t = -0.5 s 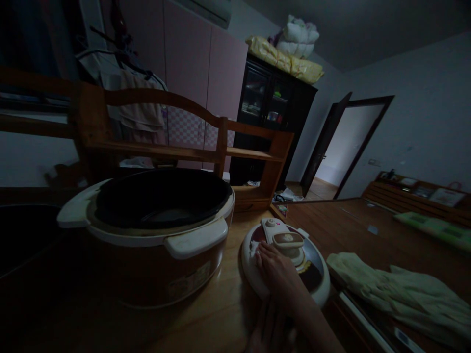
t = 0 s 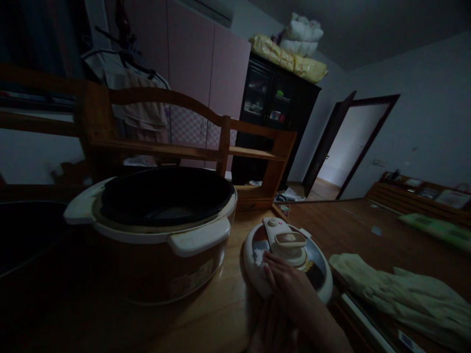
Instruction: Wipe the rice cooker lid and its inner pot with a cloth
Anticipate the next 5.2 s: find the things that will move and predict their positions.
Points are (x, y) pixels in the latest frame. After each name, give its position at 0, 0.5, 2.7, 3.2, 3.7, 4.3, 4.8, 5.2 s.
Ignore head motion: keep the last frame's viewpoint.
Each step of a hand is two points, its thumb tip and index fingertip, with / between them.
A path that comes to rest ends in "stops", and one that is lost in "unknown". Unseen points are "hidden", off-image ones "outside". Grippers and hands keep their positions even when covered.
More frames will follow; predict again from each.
small white cloth: (259, 258) (257, 241) (260, 259) (260, 235) (256, 244) (263, 256) (255, 243) (258, 253)
right hand: (267, 269)/(257, 268) (259, 246)/(254, 236) (271, 269)/(261, 273) (276, 253)/(257, 246) (267, 254)/(256, 254) (275, 270)/(260, 272) (268, 256)/(252, 249) (272, 265)/(257, 263)

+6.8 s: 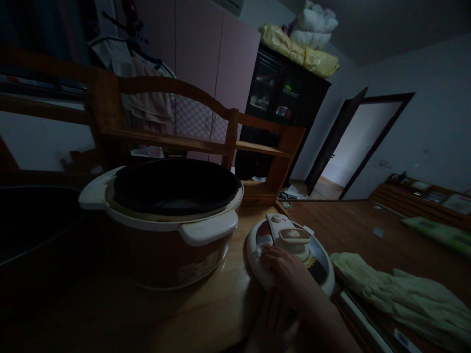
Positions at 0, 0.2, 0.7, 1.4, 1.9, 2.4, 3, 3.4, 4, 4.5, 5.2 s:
small white cloth: (260, 253) (259, 251) (260, 252) (264, 230) (258, 245) (259, 250) (260, 250) (260, 251) (269, 234) (257, 249) (259, 250)
left hand: (297, 319)/(302, 310) (296, 320)/(303, 312) (297, 320)/(303, 308) (299, 321)/(300, 308) (297, 328)/(301, 312) (297, 319)/(303, 309) stops
right hand: (278, 269)/(260, 267) (278, 266)/(258, 254) (278, 261)/(259, 255) (285, 254)/(263, 232) (276, 259)/(256, 245) (280, 263)/(258, 247) (278, 262)/(257, 248) (278, 264)/(259, 255) (288, 259)/(267, 238) (280, 266)/(257, 248) (280, 267)/(260, 251)

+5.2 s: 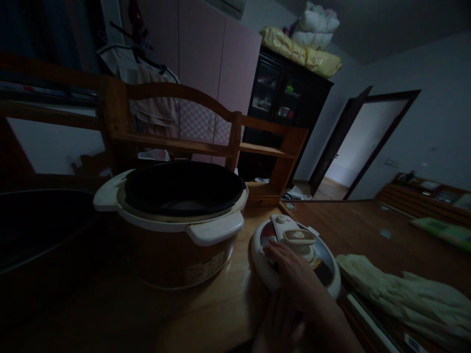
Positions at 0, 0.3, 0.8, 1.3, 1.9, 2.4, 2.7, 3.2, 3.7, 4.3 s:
small white cloth: (263, 251) (265, 251) (264, 250) (268, 232) (263, 243) (264, 246) (264, 246) (265, 246) (265, 246) (255, 239)
left hand: (305, 321)/(307, 309) (302, 322)/(307, 312) (303, 322)/(307, 311) (306, 324)/(307, 312) (304, 324)/(307, 313) (305, 322)/(304, 310) (305, 324)/(305, 311) (302, 321)/(301, 310) (303, 330)/(304, 313) (306, 333)/(306, 314)
right hand: (286, 268)/(265, 252) (286, 267)/(264, 253) (284, 260)/(264, 247) (287, 252)/(268, 235) (275, 263)/(258, 256) (277, 268)/(258, 256) (276, 266)/(258, 257) (277, 269)/(258, 256) (278, 270)/(259, 256) (266, 252)/(253, 246)

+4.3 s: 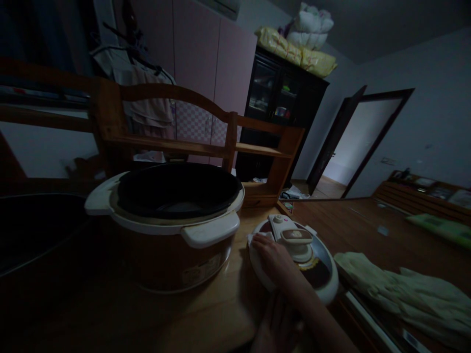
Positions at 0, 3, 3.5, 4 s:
small white cloth: (253, 239) (282, 207) (287, 211) (292, 216)
left hand: (305, 333)/(305, 314) (305, 315)/(296, 295) stops
right hand: (264, 253)/(251, 247) (278, 206)/(277, 204) unknown

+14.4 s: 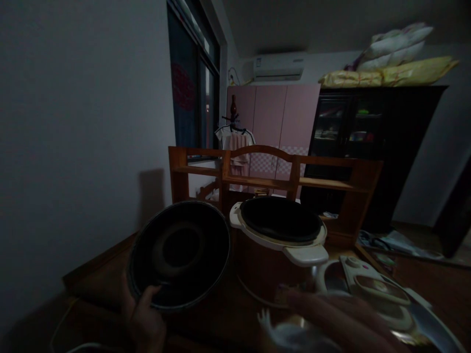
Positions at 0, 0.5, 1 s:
small white cloth: hidden (209, 263) (202, 293)
black inner pot: (180, 255) (182, 267) (184, 275)
left hand: (158, 279)/(132, 262) (165, 295)/(133, 280) (172, 317)/(148, 306)

